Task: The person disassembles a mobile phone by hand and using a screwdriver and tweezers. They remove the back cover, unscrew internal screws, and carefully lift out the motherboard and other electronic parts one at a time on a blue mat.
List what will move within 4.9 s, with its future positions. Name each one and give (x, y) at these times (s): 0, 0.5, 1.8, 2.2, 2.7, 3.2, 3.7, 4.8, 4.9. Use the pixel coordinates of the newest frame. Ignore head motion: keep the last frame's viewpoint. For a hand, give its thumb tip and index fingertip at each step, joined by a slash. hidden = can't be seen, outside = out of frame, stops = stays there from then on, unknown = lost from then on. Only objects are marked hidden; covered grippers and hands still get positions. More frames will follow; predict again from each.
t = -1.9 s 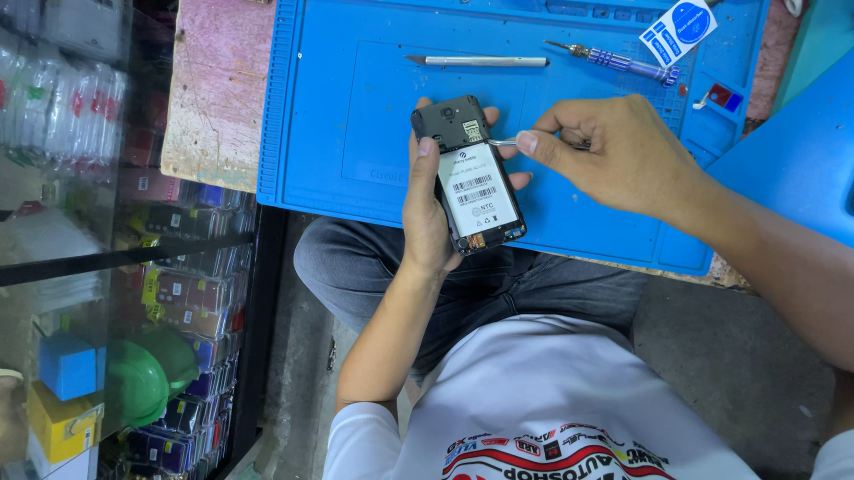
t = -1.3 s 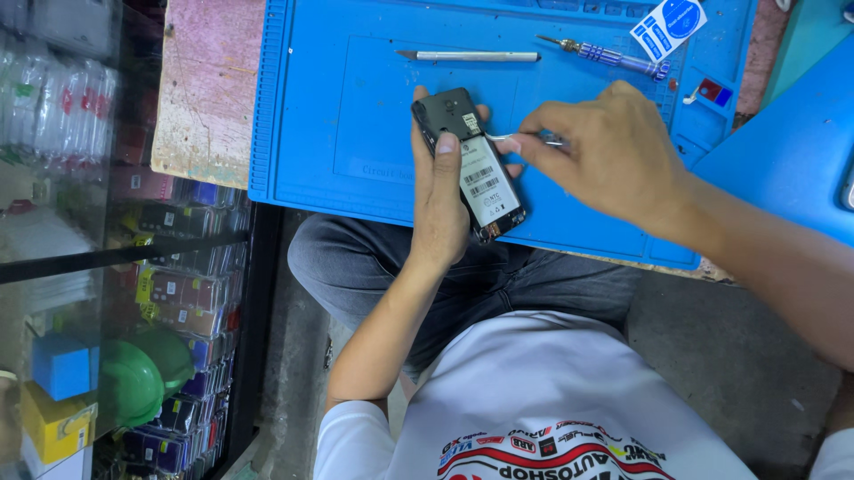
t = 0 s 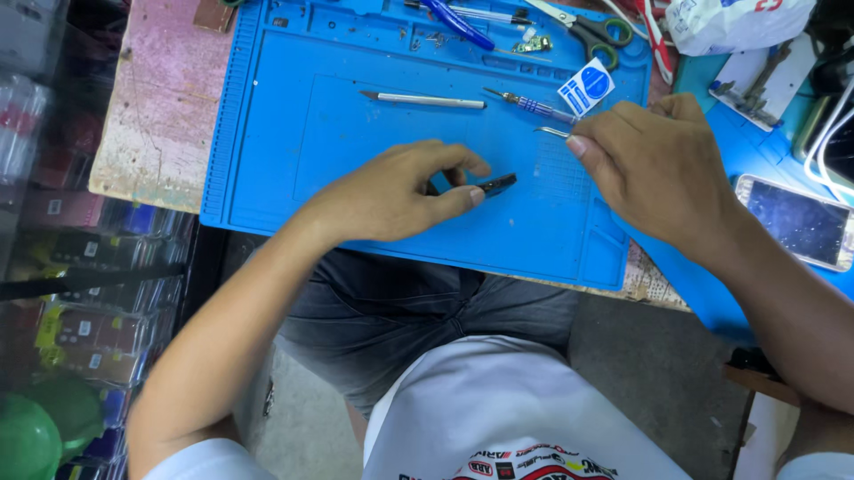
opened smartphone with white battery label: (470, 191) (494, 179) (492, 177) (470, 167) (478, 161) (459, 151) (515, 185) (508, 195) (509, 196)
black plastic motherboard cover: hidden hidden hidden hidden hidden (421, 139) (480, 195) (474, 200) (474, 202)
curved metal tweezers: (560, 133) (529, 192) (514, 189) (512, 167) (511, 136) (578, 158) (541, 229) (517, 238) (514, 235)
left hand: (475, 201)/(483, 170) (496, 194)/(504, 170) (490, 185)/(502, 172) (489, 172)/(490, 170) (463, 178)/(464, 143) (450, 226)/(472, 172) (478, 222)/(489, 146) (482, 235)/(479, 156) (482, 235)/(478, 158)
right hand: (575, 147)/(580, 140) (552, 203)/(549, 183) (537, 199)/(537, 183) (545, 179)/(550, 171) (517, 139)/(532, 122) (575, 164)/(581, 152) (558, 231)/(560, 219) (513, 241)/(512, 226) (519, 242)/(522, 232)

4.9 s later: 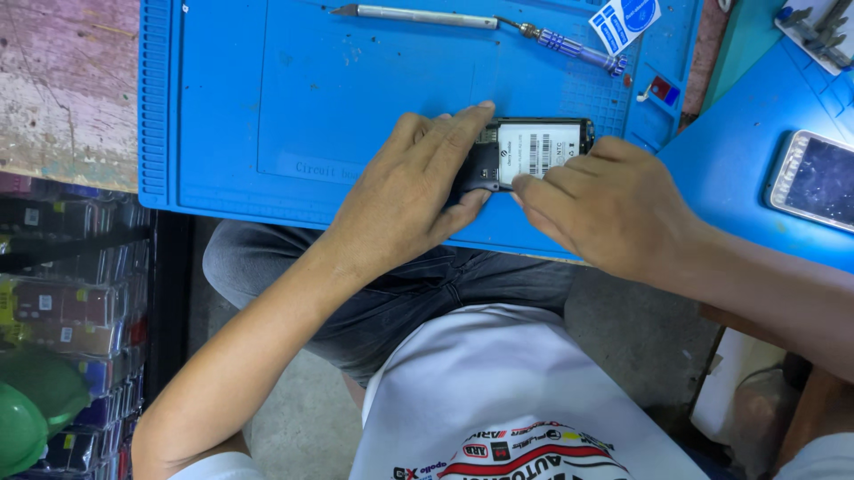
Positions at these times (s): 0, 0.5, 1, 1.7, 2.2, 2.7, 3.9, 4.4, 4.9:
opened smartphone with white battery label: (523, 153) (520, 164) (471, 110) (440, 117) (417, 138) (431, 134) (359, 110) (338, 114) (338, 114)
black plastic motherboard cover: (480, 163) (480, 178) (433, 68) (402, 29) (380, 56) (396, 65) outside outside (491, 70)
curved metal tweezers: (508, 187) (518, 201) (589, 90) stops
blue-handled flush cutters: outside outside outside (523, 42) (493, 70) (488, 96) outside outside outside
left hand: (483, 199)/(484, 100) (476, 203)/(487, 123) (463, 125)/outside (403, 99)/outside (328, 103)/outside (402, 113)/outside (304, 36)/outside outside (496, 102)/(484, 28)
right hand: (525, 206)/(530, 194) (548, 222)/(554, 209) outside (548, 71)/(551, 53) (491, 139)/(526, 111) (489, 146)/(522, 108) (577, 39)/(590, 24) outside/(591, 33) (502, 61)/outside

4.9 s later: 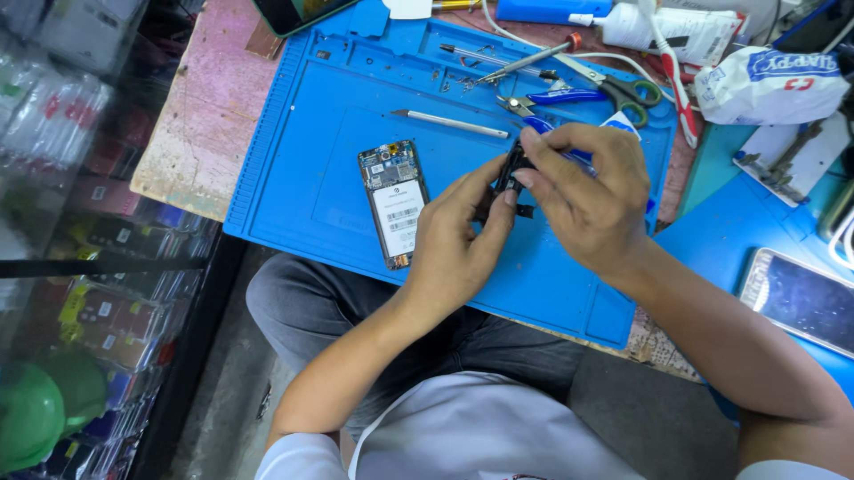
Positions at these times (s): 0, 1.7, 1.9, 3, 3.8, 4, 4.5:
opened smartphone with white battery label: (398, 204) (398, 204) (398, 204) (428, 208) (420, 212) (422, 226) (420, 212)
left hand: (507, 201)/(503, 158) (394, 219)/(389, 204) (391, 226)/(386, 211) (429, 276)/(375, 207) (435, 214)/(437, 190) (436, 224)/(437, 204) (436, 219)/(436, 200)

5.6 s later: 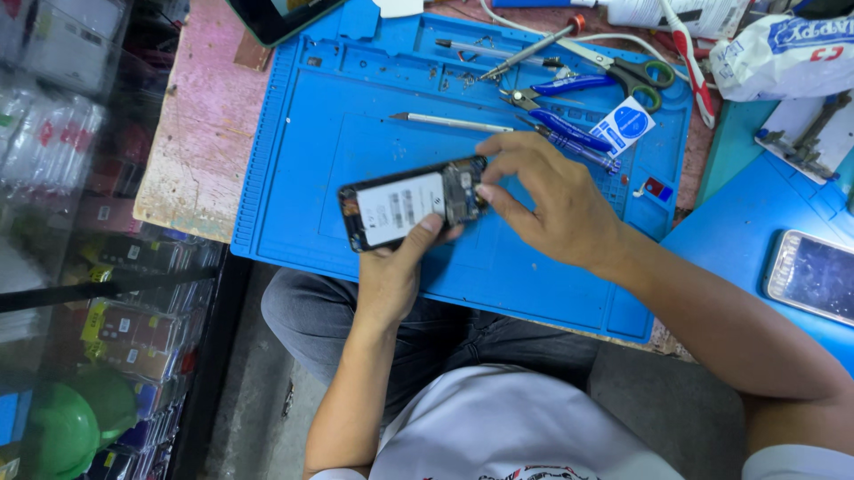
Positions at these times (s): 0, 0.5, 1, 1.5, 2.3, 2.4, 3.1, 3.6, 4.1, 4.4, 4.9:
opened smartphone with white battery label: (414, 204) (441, 213) (445, 234) (446, 229) (391, 208) (390, 208) (392, 207) (393, 207) (446, 219) (468, 238) (450, 237)
purple precision screwdriver: (574, 145) (574, 145) (574, 145) (574, 145) (574, 145) (574, 145) (574, 145) (574, 145) (574, 145) (574, 145) (528, 157)
left hand: (433, 218)/(431, 191) (452, 241)/(454, 210) (469, 259)/(453, 202) (468, 249)/(466, 214) (400, 213)/(400, 183) (401, 212)/(399, 183) (399, 212)/(400, 182) (402, 212)/(402, 182) (453, 247)/(425, 181) (452, 244)/(433, 183) (480, 269)/(460, 210)
right hand: (486, 195)/(491, 176) (458, 217)/(489, 140) (469, 197)/(479, 150) (481, 189)/(480, 146) (454, 241)/(467, 170) (454, 242)/(466, 170) (452, 242)/(468, 162) (454, 242)/(468, 165) (625, 106)/(633, 91) (605, 173)/(632, 163) (535, 155)/(540, 144)

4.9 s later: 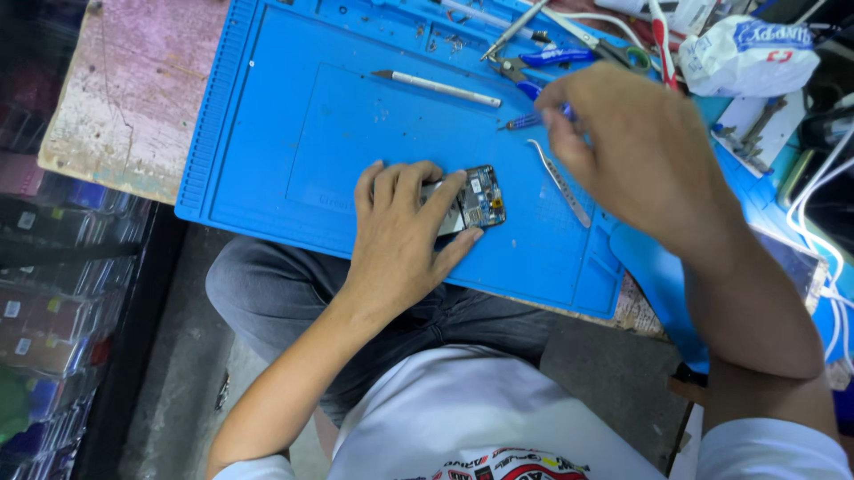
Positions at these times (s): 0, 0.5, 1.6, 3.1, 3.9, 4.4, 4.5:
opened smartphone with white battery label: (447, 204) (461, 193) (464, 189) (469, 196) (505, 213) stops
purple precision screwdriver: (544, 117) (537, 139) (540, 150) (518, 152) (577, 122) hidden hidden
left hand: (477, 239)/(460, 174) (479, 231)/(461, 170) (482, 233)/(465, 171) (479, 228)/(464, 168) (497, 164)/(491, 159) (473, 170)/(465, 162) (474, 165)/(467, 159)
right hand: (555, 115)/(559, 103) (524, 134)/(561, 113) (522, 140)/(555, 125) (515, 164)/(511, 120) (584, 111)/(600, 103) (576, 101)/(595, 94) (578, 97)/(594, 94)

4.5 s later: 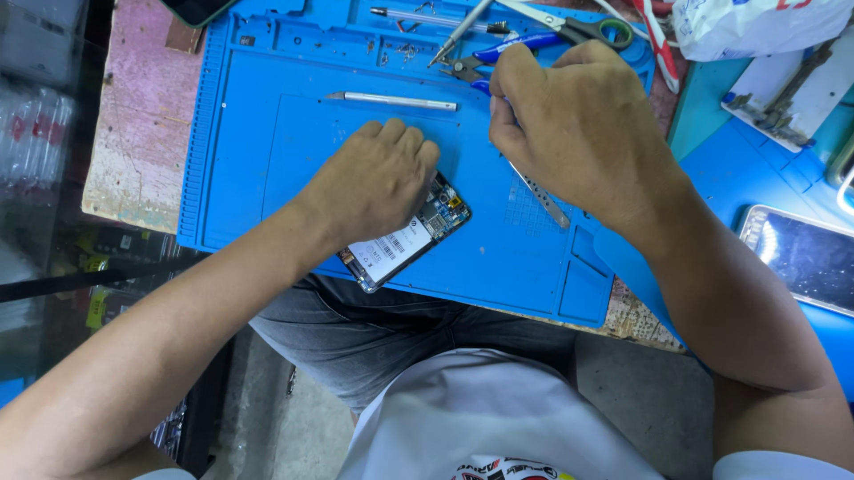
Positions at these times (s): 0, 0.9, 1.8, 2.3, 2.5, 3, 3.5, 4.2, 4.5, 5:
opened smartphone with white battery label: (404, 235) (404, 235) (356, 240) (363, 237) (357, 220) (362, 208) (347, 218) (362, 214) (352, 203) (353, 200)
purple precision screwdriver: hidden hidden (503, 122) (503, 122) (503, 122) (503, 122) (493, 118) (479, 113) (471, 147) (468, 161)
left hand: (421, 178)/(413, 173) (404, 109)/(358, 44) (395, 265)/(353, 204) (395, 261)/(354, 195) (391, 254)/(354, 184) (392, 242)/(347, 175) (385, 250)/(347, 157) (405, 235)/(375, 172) (395, 216)/(366, 161) (394, 217)/(366, 163)
right hand: (496, 100)/(511, 95) (487, 114)/(465, 88) (409, 206)/(416, 162) (416, 204)/(419, 161) (383, 229)/(392, 143) (399, 211)/(400, 137) (446, 128)/(448, 100) (454, 136)/(443, 83) (428, 160)/(453, 126) (417, 186)/(442, 154)

